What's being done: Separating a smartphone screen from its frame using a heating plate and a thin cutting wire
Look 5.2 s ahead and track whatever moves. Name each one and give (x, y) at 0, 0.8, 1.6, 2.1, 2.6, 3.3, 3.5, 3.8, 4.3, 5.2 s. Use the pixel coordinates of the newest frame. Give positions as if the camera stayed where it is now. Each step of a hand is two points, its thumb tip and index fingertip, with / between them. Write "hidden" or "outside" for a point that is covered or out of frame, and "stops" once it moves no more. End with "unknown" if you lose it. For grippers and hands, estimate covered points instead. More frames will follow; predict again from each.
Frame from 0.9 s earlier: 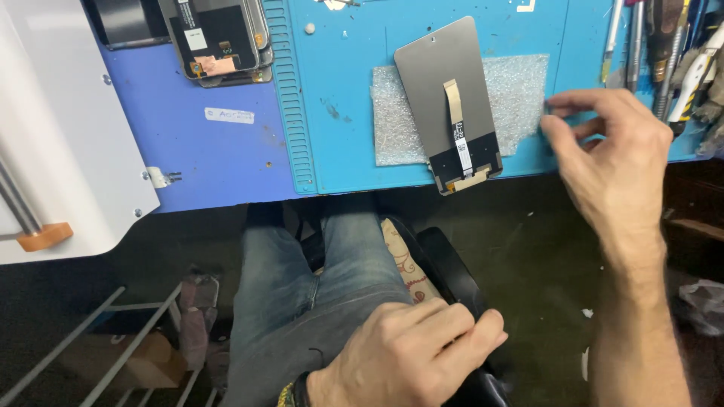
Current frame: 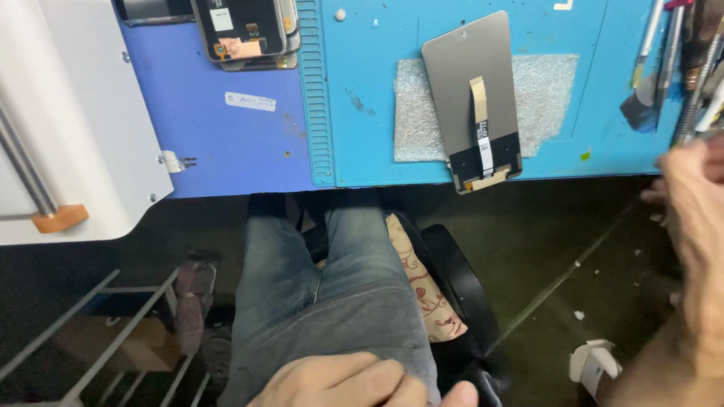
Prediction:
left hand: (454, 391)/(452, 384) outside outside outside unknown
right hand: (677, 160)/(679, 159) (294, 244)/(292, 245) outside outside unknown

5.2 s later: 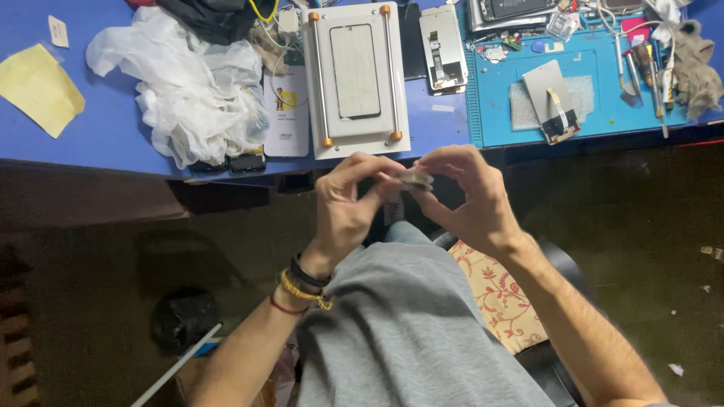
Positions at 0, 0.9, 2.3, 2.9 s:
small spool of cutting wire: (413, 181) (417, 176) (425, 168) (433, 118)
left hand: (401, 181)/(402, 170) (410, 182)/(406, 169) (423, 168)/(414, 167) (349, 214)/(347, 212)
right hand: (417, 191)/(429, 160) (431, 182)/(437, 171) (429, 167)/(428, 161) (436, 109)/(440, 99)

